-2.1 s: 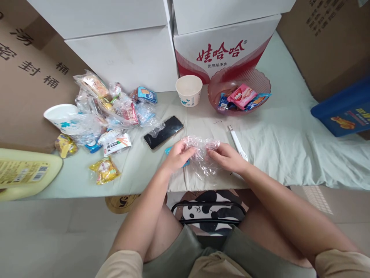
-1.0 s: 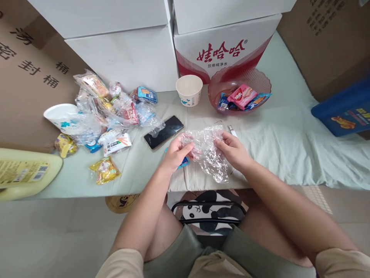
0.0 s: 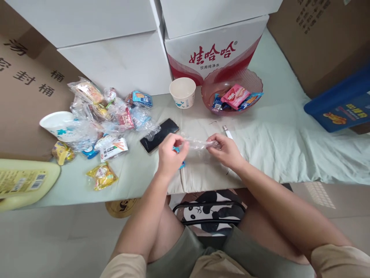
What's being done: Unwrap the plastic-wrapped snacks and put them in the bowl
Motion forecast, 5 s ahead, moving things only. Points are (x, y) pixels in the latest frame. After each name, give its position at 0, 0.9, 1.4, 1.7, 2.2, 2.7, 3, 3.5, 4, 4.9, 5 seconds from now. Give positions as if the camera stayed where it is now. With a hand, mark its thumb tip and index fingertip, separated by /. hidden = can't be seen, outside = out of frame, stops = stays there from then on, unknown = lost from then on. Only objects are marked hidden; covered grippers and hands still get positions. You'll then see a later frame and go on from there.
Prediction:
clear plastic wrap: (146, 124) (146, 124) (146, 124) (146, 124) (146, 124) (167, 112) (202, 149) (193, 138) (196, 134) (193, 133) (200, 137)
light blue snack packet: (140, 118) (140, 118) (140, 118) (140, 118) (145, 121) (169, 127) (202, 158) (195, 140) (195, 132) (191, 133) (196, 135)
left hand: (188, 145)/(184, 140) (180, 90)/(182, 87) (173, 82)/(177, 81) (135, 113)/(138, 107) (137, 119)/(141, 114) (175, 116)/(168, 115) (209, 151)/(202, 144) (195, 143)/(188, 129) (195, 138)/(183, 135) (194, 138)/(182, 126) (197, 141)/(190, 134)
right hand: (205, 150)/(207, 146) (202, 139)/(200, 142) (197, 144)/(196, 147) (198, 153)/(197, 156) (193, 150)/(191, 154) (202, 146)/(199, 142) (206, 147)/(197, 141) (202, 149)/(194, 137) (217, 142)/(212, 133) (224, 140)/(221, 137) (224, 139)/(221, 134)

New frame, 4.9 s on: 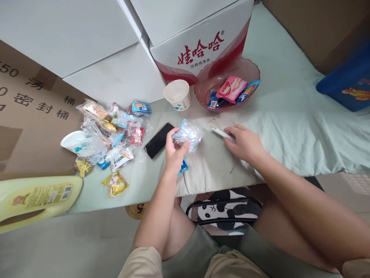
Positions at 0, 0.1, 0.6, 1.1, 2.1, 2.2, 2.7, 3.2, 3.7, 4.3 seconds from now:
clear plastic wrap: (189, 135) (197, 138) (195, 145) (202, 145) (204, 148) (204, 148) (199, 146) (194, 141) (188, 142) (190, 141)
light blue snack packet: (187, 135) (193, 137) (200, 143) (203, 146) (205, 149) (205, 148) (204, 147) (203, 144) stops
white utility knife: (224, 134) (223, 133) (233, 134) stops
left hand: (190, 140)/(179, 130) (194, 143)/(187, 136) (183, 140)/(182, 136) (196, 145)/(193, 144) (197, 147)/(196, 147) (196, 147)/(195, 148) (191, 144)/(190, 146) (180, 141)/(180, 141) stops
right hand: (224, 137)/(221, 135) (224, 137)/(220, 132) (216, 145)/(209, 138) (216, 147)/(209, 142) (215, 149)/(206, 137) (216, 149)/(205, 137) (216, 150)/(213, 149) (224, 145)/(222, 144) (210, 153)/(204, 146) (214, 149)/(211, 148)

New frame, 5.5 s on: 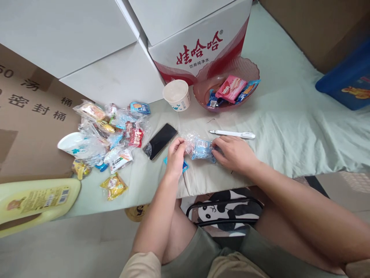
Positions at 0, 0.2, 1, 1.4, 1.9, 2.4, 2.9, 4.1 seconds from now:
clear plastic wrap: (198, 147) (199, 148) (198, 148) (198, 148) (193, 142) (197, 144) (199, 149) (214, 157)
light blue snack packet: (202, 150) (202, 151) (203, 151) (203, 151) (206, 149) (205, 147) (208, 147) (213, 149)
left hand: (188, 142)/(186, 146) (193, 145)/(190, 148) (191, 144)/(189, 147) (191, 144)/(189, 147) (183, 140)/(182, 143) (184, 140)/(182, 137) (194, 148)/(191, 155) (180, 147)/(179, 154)
right hand: (213, 150)/(213, 148) (212, 149)/(213, 149) (212, 148)/(214, 150) (212, 148)/(213, 150) (216, 142)/(213, 137) (214, 143)/(210, 145) (206, 171)/(200, 175) (211, 140)/(210, 139)

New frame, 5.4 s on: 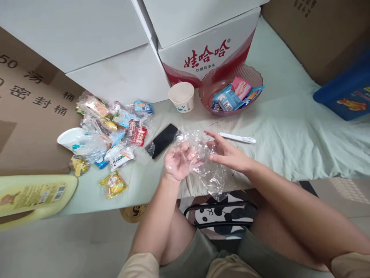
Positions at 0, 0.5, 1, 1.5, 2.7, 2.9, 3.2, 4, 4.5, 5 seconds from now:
clear plastic wrap: (203, 158) (198, 171) (199, 148) (207, 139) (199, 152) (200, 156) (204, 164) (202, 172) stops
left hand: (180, 143)/(180, 153) (149, 141)/(176, 143) (187, 142)/(180, 131) (184, 144)/(173, 131) (176, 150)/(175, 152) (178, 151)/(176, 155) (183, 152)/(182, 157) (191, 155)/(191, 159) stops
right hand: (206, 158)/(204, 133) (205, 158)/(201, 154) (213, 147)/(219, 150) (232, 123)/(232, 138) (224, 143)/(222, 144) (226, 146)/(225, 147) (226, 148)/(224, 156) (211, 158)/(210, 162) (209, 162)/(210, 164) (209, 166)/(210, 167)

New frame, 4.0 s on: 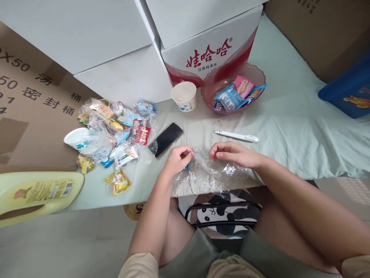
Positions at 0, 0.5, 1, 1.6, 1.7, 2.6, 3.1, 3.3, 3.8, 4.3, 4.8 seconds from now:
clear plastic wrap: (203, 170) (204, 170) (204, 171) (204, 171) (204, 170) (215, 162) (199, 145) (200, 148) (199, 148) (197, 150) (202, 155)
left hand: (193, 153)/(193, 157) (194, 153)/(195, 156) (194, 154)/(195, 156) (194, 154)/(194, 156) (194, 154)/(194, 156) (169, 140)/(172, 133) (179, 156)/(203, 143) (201, 157)/(202, 146) (199, 150)/(195, 148) (200, 151)/(196, 150) (207, 157)/(204, 156)
right hand: (212, 156)/(212, 159) (211, 159)/(211, 162) (211, 163)/(211, 165) (211, 162)/(209, 162) (211, 161)/(208, 158) (211, 156)/(211, 157) (210, 150)/(208, 152) (212, 143)/(211, 144) (214, 144)/(213, 145) (209, 149)/(210, 150) (210, 149)/(215, 155)

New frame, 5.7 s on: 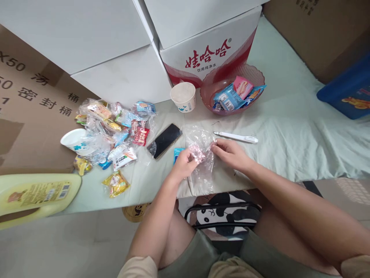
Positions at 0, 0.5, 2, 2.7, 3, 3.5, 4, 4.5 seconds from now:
clear plastic wrap: (200, 154) (201, 148) (205, 156) (204, 167) (205, 166) (202, 162) (204, 163) (202, 165)
left hand: (204, 156)/(202, 156) (194, 147)/(193, 147) (194, 152)/(188, 146) (199, 158)/(201, 156) (200, 159)/(204, 158) (194, 152)/(195, 153) (197, 152)/(197, 152) (199, 155)/(200, 156)
right hand: (211, 147)/(214, 154) (209, 148)/(211, 151) (209, 150)/(213, 150) (210, 162)/(206, 162) (209, 162)/(206, 163) (209, 155)/(207, 155) (211, 155)/(208, 155) (208, 160)/(205, 159)

